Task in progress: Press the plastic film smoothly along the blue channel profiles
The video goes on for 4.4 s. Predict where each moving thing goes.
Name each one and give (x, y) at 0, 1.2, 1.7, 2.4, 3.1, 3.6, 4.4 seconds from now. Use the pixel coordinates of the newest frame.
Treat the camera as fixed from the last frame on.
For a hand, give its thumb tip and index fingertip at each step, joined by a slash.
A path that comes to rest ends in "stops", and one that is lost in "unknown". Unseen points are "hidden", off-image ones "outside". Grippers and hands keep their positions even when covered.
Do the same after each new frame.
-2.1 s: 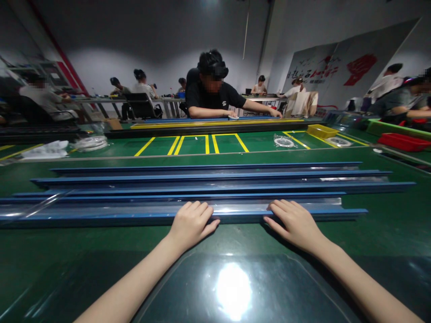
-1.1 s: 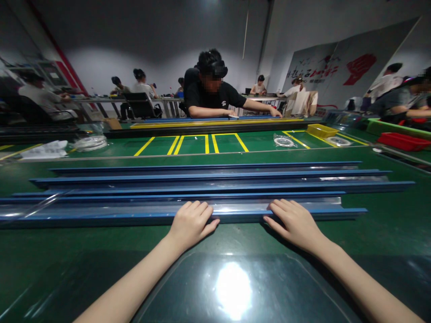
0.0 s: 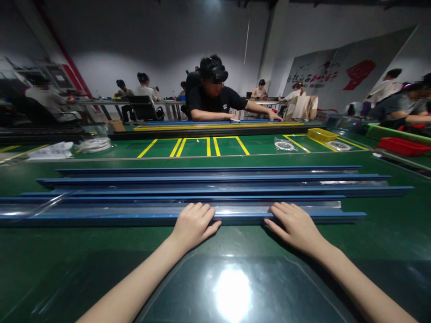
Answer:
blue channel profile with plastic film: (167, 214) (162, 212) (184, 213) (202, 212) stops
left hand: (219, 221)/(211, 218) (217, 221)/(216, 210) (220, 226)/(215, 208) (221, 223)/(216, 210) (221, 223)/(214, 213) (221, 222)/(213, 214) (221, 221)/(210, 218)
right hand: (268, 220)/(271, 218) (237, 216)/(241, 219) (266, 218)/(269, 222) (290, 214)/(291, 212) (262, 216)/(271, 219) stops

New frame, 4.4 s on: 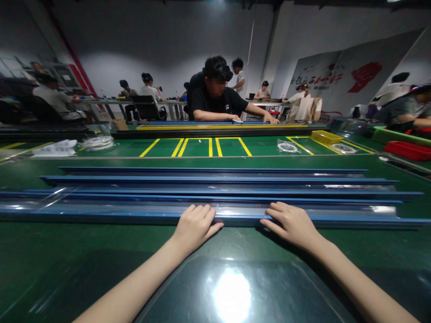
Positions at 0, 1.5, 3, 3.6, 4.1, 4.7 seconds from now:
blue channel profile with plastic film: (203, 213) (203, 212) (204, 212) (207, 213) (234, 214) (232, 214)
left hand: (222, 223)/(211, 220) (222, 221)/(211, 219) (222, 222)/(216, 212) (213, 222)/(219, 212) (221, 222)/(219, 207) (222, 222)/(215, 211)
right hand: (263, 221)/(270, 222) (264, 220)/(276, 219) (255, 223)/(256, 219) (234, 220)/(240, 219) (264, 222)/(271, 220) (259, 222)/(266, 218)

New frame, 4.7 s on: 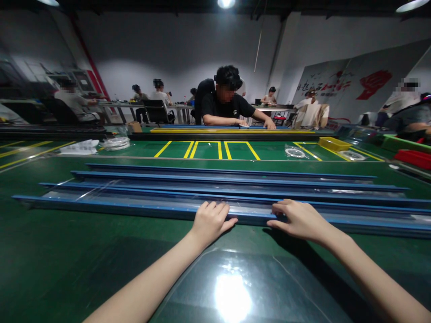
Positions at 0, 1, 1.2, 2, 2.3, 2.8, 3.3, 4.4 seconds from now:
left hand: (236, 219)/(228, 209) (236, 219)/(223, 218) (236, 219)/(223, 218) (237, 219)/(223, 213) (237, 219)/(222, 214) (237, 219)/(222, 215) (236, 220)/(224, 217) (235, 221)/(229, 209)
right hand: (270, 221)/(277, 218) (260, 221)/(266, 220) (260, 220)/(266, 220) (260, 220)/(270, 221) (259, 220)/(271, 221) (260, 220)/(267, 221) (260, 220)/(256, 217) (270, 218)/(270, 220)

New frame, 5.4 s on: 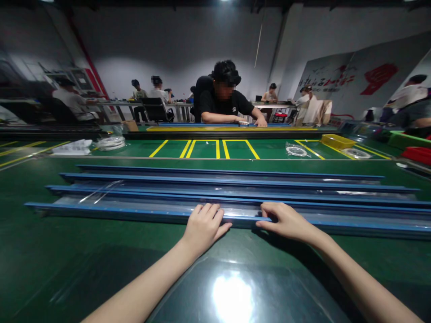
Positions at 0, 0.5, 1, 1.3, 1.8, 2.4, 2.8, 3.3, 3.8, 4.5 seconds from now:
right hand: (257, 223)/(268, 222) (257, 223)/(268, 222) (257, 223)/(268, 222) (258, 223)/(268, 222) (257, 223)/(268, 222) (258, 223)/(269, 222) (257, 223)/(268, 222) (257, 223)/(268, 221) (257, 223)/(269, 223) (257, 226)/(254, 218)

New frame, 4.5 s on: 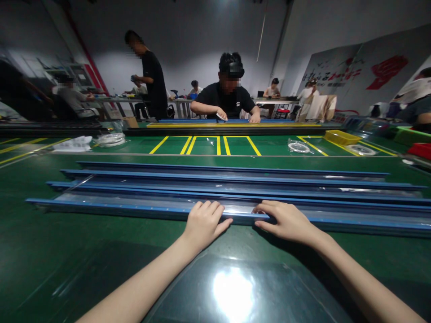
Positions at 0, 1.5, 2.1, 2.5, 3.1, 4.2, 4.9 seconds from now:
right hand: (257, 222)/(254, 215) (258, 222)/(248, 209) (257, 224)/(251, 216) stops

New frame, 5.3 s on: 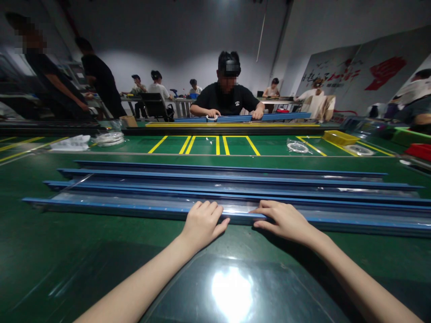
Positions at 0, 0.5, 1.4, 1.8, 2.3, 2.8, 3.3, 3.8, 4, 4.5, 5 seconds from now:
blue channel profile with plastic film: (254, 214) (256, 213) (262, 215) (262, 215) (286, 215) (291, 216) stops
right hand: (255, 223)/(250, 215) (255, 223)/(251, 216) (251, 223)/(246, 211) (239, 216)/(240, 215) (273, 217)/(275, 218) (267, 221)/(268, 220) (257, 223)/(259, 220) (257, 223)/(258, 220) (257, 223)/(258, 220) (257, 223)/(256, 218) (257, 223)/(251, 216)

